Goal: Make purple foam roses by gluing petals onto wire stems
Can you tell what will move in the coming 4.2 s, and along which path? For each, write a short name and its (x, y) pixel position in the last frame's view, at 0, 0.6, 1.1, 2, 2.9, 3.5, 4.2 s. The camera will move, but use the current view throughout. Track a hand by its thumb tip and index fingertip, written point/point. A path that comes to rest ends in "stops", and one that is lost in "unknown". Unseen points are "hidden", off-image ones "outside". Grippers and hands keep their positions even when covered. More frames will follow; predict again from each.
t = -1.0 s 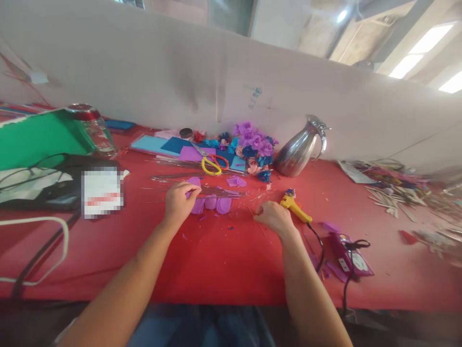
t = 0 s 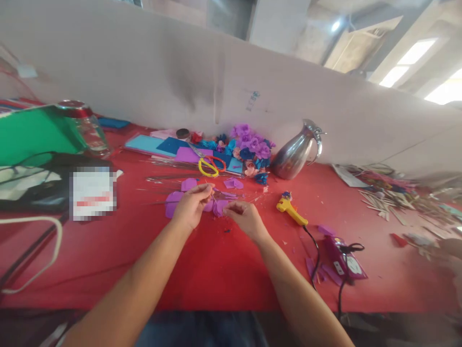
wire stem with purple tip: (211, 192) (191, 183) (207, 190) hidden (194, 178) (214, 193) (218, 195)
left hand: (213, 189)/(210, 186) (195, 179)/(196, 180) (207, 187)/(213, 186) unknown
right hand: (225, 211)/(224, 213) (225, 211)/(220, 212) (236, 200)/(233, 199) (231, 201)/(227, 203) (234, 198)/(231, 205) (228, 200)/(229, 188) (221, 207)/(222, 201)

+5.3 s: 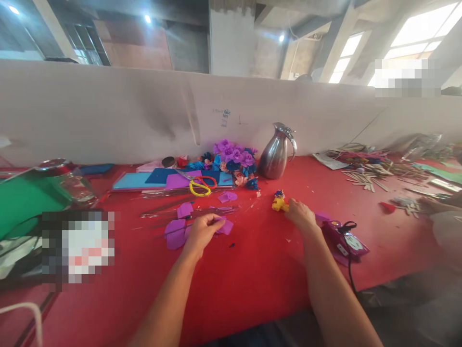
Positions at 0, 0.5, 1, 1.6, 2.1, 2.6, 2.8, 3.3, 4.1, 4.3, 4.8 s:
yellow hot glue gun: (284, 206) (280, 220) (258, 243) (259, 240) (264, 234) (271, 216) (273, 210) stops
wire stem with purple tip: (217, 220) (225, 230) (227, 231) (227, 232) (227, 232) (212, 218) (218, 216) (201, 210) (214, 215) stops
purple foam petal: (225, 227) (233, 241) (233, 240) (232, 237) (233, 240) (221, 223) (223, 218) (227, 210) (224, 210) stops
left hand: (227, 221)/(225, 222) (233, 235)/(234, 236) (234, 236)/(233, 238) (231, 240)/(234, 239) (231, 238)/(233, 238) (220, 222)/(218, 208) (221, 226)/(222, 209) (207, 209)/(211, 204) (222, 216)/(220, 215) stops
right hand: (280, 208)/(288, 210) (278, 231)/(278, 232) (261, 254)/(266, 260) (259, 252)/(270, 258) (263, 242)/(272, 249) (249, 208)/(248, 199) (223, 221)/(216, 222) (231, 203)/(232, 206) (229, 202)/(229, 205) (228, 204)/(227, 206) (226, 207)/(224, 210)

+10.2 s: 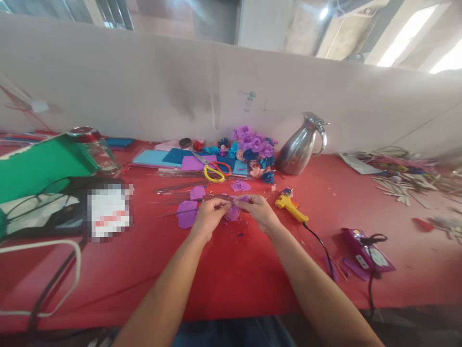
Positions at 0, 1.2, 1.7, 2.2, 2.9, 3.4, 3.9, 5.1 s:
purple foam petal: (235, 203) (233, 203) (233, 203) (233, 203) (234, 203) (224, 195) (226, 191) (231, 200)
right hand: (234, 202)/(232, 203) (235, 204)/(235, 199) (234, 207)/(235, 199) (235, 207)/(236, 198) (233, 207)/(235, 196) (223, 212)/(222, 212) (224, 211)/(225, 213) (234, 200)/(234, 201)

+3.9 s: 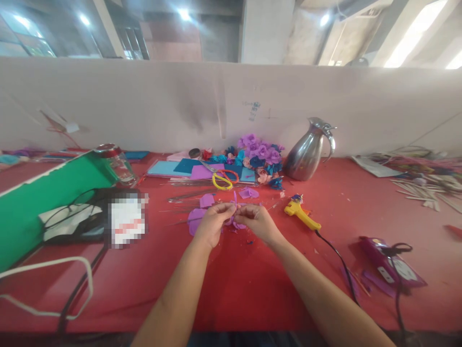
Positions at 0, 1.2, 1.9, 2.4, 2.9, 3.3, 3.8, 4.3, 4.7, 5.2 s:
scissors with yellow and red handles: (219, 176) (219, 176) (219, 176) (218, 172) (249, 210) (248, 210) (232, 188) (225, 178) stops
wire stem with purple tip: (235, 200) (239, 208) (210, 199) (202, 197) (203, 200) (204, 202) (205, 199) (210, 200) (227, 206) (232, 206)
purple foam petal: (235, 199) (239, 207) (212, 197) (204, 194) (204, 198) (205, 201) (207, 196) (215, 199) (222, 201) (232, 205)
left hand: (239, 208)/(238, 207) (243, 211)/(242, 211) (216, 198)/(215, 197) (206, 197)/(205, 194) (208, 197)/(208, 195) (210, 198)/(211, 197) (208, 197)/(209, 195) (217, 198)/(217, 195) (234, 204)/(235, 203) (237, 205)/(238, 205)
right hand: (233, 218)/(234, 220) (243, 207)/(243, 208) (230, 190)/(229, 184) (217, 179)/(220, 163) (241, 223)/(241, 202) (241, 216)/(238, 202) (228, 190)/(227, 182) (217, 191)/(210, 184) (229, 205)/(231, 202) (233, 205)/(235, 206)

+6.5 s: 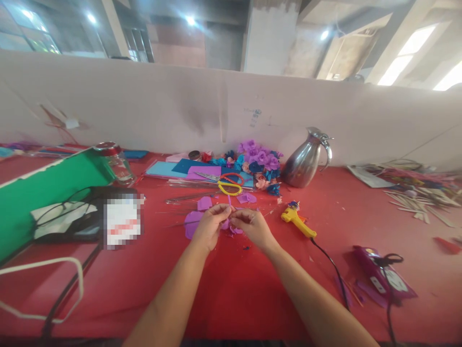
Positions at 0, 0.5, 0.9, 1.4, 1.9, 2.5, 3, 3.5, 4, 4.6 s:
yellow hot glue gun: (295, 219) (295, 219) (295, 219) (295, 219) (295, 219) (295, 219) (295, 219) (295, 219) (295, 216) (315, 234)
wire stem with purple tip: (230, 205) (213, 197) (218, 201) (222, 207) (233, 209) (235, 210) (237, 211) (231, 207) (236, 213) (245, 227)
purple foam petal: (230, 202) (212, 194) (219, 198) (223, 207) hidden hidden hidden hidden hidden hidden
purple foam petal: (237, 227) (237, 227) (237, 227) (236, 223) (239, 216) (240, 217) (241, 218) (237, 219) (242, 225) (250, 240)
left hand: (234, 210)/(232, 210) (219, 199)/(215, 202) (222, 205)/(219, 209) (228, 208)/(226, 209) (238, 213)/(235, 207) (241, 215)/(237, 215) (241, 217)/(239, 216) (246, 221)/(239, 214) (249, 223)/(245, 220) (253, 236)/(251, 236)
right hand: (231, 221)/(230, 224) (245, 220)/(243, 221) (243, 230)/(239, 230) (245, 220)/(240, 223) (246, 207)/(244, 209) (243, 211)/(241, 210) (245, 209)/(241, 210) (238, 213)/(240, 214) (291, 225)/(291, 213) (305, 242)/(303, 239)

